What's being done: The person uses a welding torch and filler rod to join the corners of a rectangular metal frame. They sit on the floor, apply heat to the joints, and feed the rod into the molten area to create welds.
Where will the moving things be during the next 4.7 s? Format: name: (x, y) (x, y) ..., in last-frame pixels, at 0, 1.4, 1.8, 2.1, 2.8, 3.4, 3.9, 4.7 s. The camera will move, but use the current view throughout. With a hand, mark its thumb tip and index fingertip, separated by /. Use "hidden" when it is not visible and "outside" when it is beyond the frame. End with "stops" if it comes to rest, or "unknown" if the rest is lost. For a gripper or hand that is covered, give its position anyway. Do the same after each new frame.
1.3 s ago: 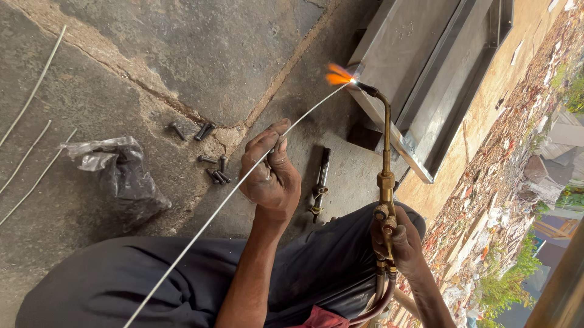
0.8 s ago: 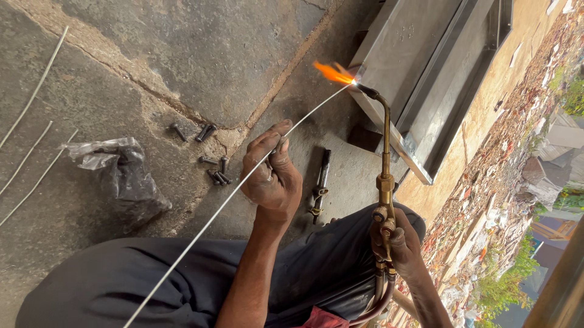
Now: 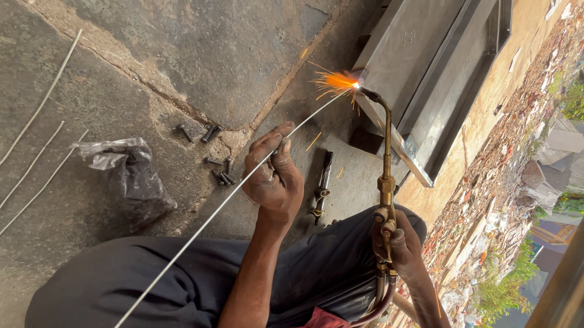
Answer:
brass welding torch: (387, 185) (423, 195) (412, 193) (355, 199) (375, 187) stops
long thin filler rod: (228, 198) (204, 269) (233, 247) (220, 243) (162, 218) (171, 233) (165, 234) (174, 236)
left hand: (283, 143)/(278, 137) (275, 181)/(268, 182) (302, 167)/(298, 169) (287, 176)/(281, 177) (258, 180)/(260, 161) (239, 185)/(241, 167) (228, 186)/(229, 168) (228, 188)/(227, 169)
right hand: (398, 232)/(375, 217) (428, 244)/(394, 220) (420, 241)/(387, 218) (367, 252)/(349, 229) (383, 235)/(360, 218) stops

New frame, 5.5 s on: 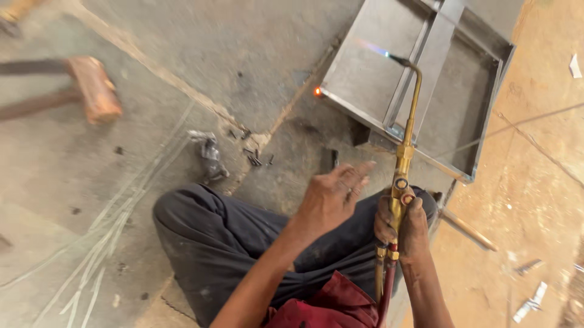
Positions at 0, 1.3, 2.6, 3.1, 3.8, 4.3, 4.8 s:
brass welding torch: (404, 155) (408, 176) (348, 131) stops
long thin filler rod: (456, 149) (190, 100) (214, 149) (217, 147) stops
left hand: (366, 182)/(372, 161) (234, 115)/(257, 126) (253, 109)/(260, 107) stops
right hand: (426, 203)/(393, 195) (441, 217)/(391, 212) (357, 151)/(354, 165) (358, 152)/(356, 167) stops

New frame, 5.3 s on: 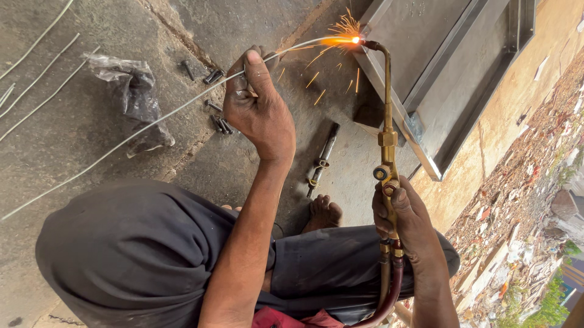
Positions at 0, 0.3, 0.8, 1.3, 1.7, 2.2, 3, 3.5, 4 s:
right hand: (402, 190)/(376, 188) (403, 192)/(376, 187) (402, 191)/(375, 185) (401, 190)/(374, 187) (405, 193)/(377, 185) (402, 189)/(376, 189) (408, 200)/(380, 190) (393, 189)/(371, 187) (395, 188)/(372, 186)

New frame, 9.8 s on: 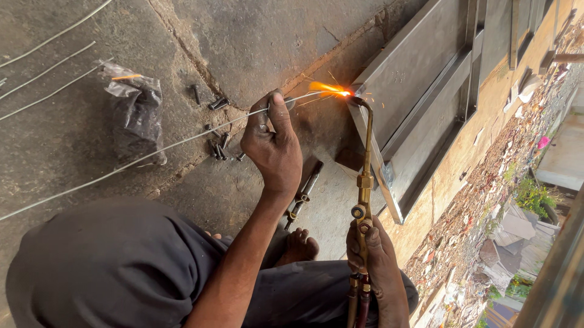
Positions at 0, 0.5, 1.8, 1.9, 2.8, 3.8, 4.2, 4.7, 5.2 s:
brass welding torch: (365, 183) (366, 184) (365, 183) (366, 183) (366, 182) (364, 182) (434, 211) (494, 303) (453, 201)
long thin filler rod: (172, 146) (174, 145) (180, 142) (181, 142) (184, 142) (186, 139) (323, 244) outside (474, 283)
left hand: (278, 100)/(282, 94) (280, 101)/(285, 96) (280, 100)/(284, 93) (281, 100)/(285, 93) (281, 100)/(286, 94) (281, 99)/(287, 94) (376, 164)/(385, 140) outside (444, 262)/(472, 233)
right hand: (375, 226)/(349, 221) (376, 227)/(351, 224) (376, 227)/(350, 221) (377, 227)/(351, 219) (379, 226)/(350, 217) (377, 226)/(350, 218) (444, 275)/(398, 251) outside (477, 254)/(441, 271)

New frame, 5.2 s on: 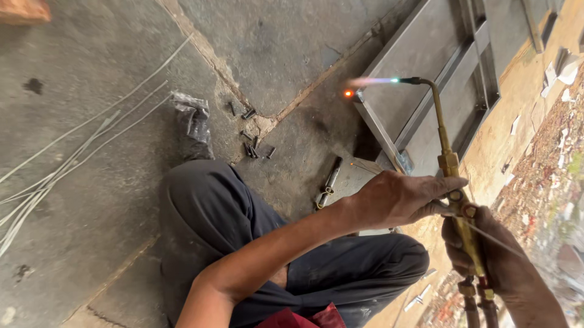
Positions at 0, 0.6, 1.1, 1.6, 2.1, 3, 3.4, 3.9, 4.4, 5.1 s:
brass welding torch: (449, 163) (407, 155) (403, 151) (400, 148) (399, 148) (400, 150) (400, 150) (401, 146) (338, 184) (346, 174)
long thin filler rod: (474, 228) (431, 192) (421, 183) (422, 182) (424, 181) (424, 182) (425, 180) (420, 173) (341, 212) (343, 207)
left hand: (446, 214)/(467, 185) (408, 186)/(417, 158) (404, 179)/(411, 149) (403, 178)/(411, 148) (402, 179)/(410, 148) (404, 178)/(412, 151) (404, 175)/(411, 148) (403, 167)/(410, 143) (335, 201)/(342, 192) (339, 191)/(351, 183)
right hand: (480, 207)/(451, 229) (439, 195)/(430, 222) (431, 189)/(425, 213) (428, 182)/(425, 213) (423, 182)/(424, 211) (427, 188)/(421, 210) (428, 193)/(422, 208) (433, 190)/(416, 199) (341, 222)/(318, 221) (353, 211)/(322, 203)

